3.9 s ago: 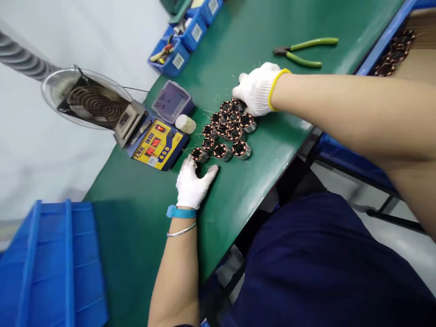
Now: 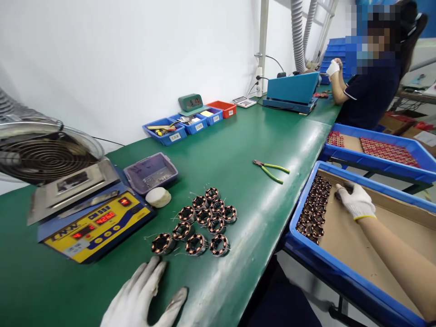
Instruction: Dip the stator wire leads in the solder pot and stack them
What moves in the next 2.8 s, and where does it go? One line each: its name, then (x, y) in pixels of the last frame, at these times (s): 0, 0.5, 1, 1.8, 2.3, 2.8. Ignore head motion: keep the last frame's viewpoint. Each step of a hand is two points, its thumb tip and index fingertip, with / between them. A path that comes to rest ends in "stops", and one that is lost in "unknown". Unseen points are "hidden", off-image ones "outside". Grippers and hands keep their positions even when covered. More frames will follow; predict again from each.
first bunch of copper-wound stators: (343, 190) (340, 189) hidden hidden hidden (323, 196)
second bunch of copper-wound stators: (219, 226) (219, 226) (219, 226) (215, 232) (214, 229) (198, 241)

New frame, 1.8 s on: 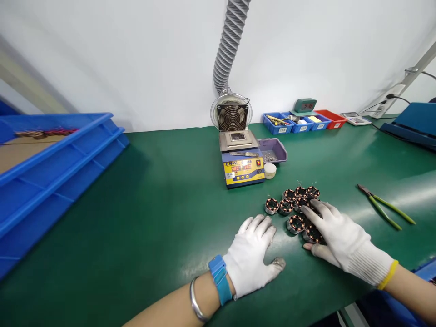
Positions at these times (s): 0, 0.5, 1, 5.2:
second bunch of copper-wound stators: (311, 227) (310, 224) (296, 224) hidden
left hand: (284, 263)/(276, 231) (284, 264)/(276, 230) (274, 255)/(276, 226) (278, 268)/(285, 237)
right hand: (310, 239)/(301, 206) (310, 236)/(298, 211) (296, 240)/(296, 220) unknown

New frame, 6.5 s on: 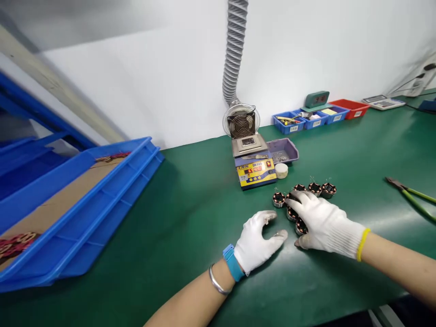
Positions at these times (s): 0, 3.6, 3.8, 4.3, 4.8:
third bunch of copper-wound stators: (294, 211) outside outside outside hidden
right hand: (300, 239)/(288, 202) outside outside outside (397, 253)/(395, 222)

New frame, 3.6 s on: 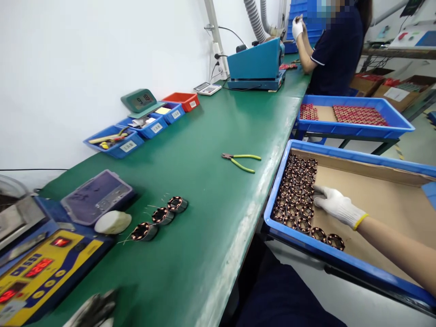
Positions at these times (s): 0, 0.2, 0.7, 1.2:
right hand: (317, 198)/(312, 186) (331, 217)/(322, 206) (325, 218)/(323, 219) (233, 218)/(226, 192)

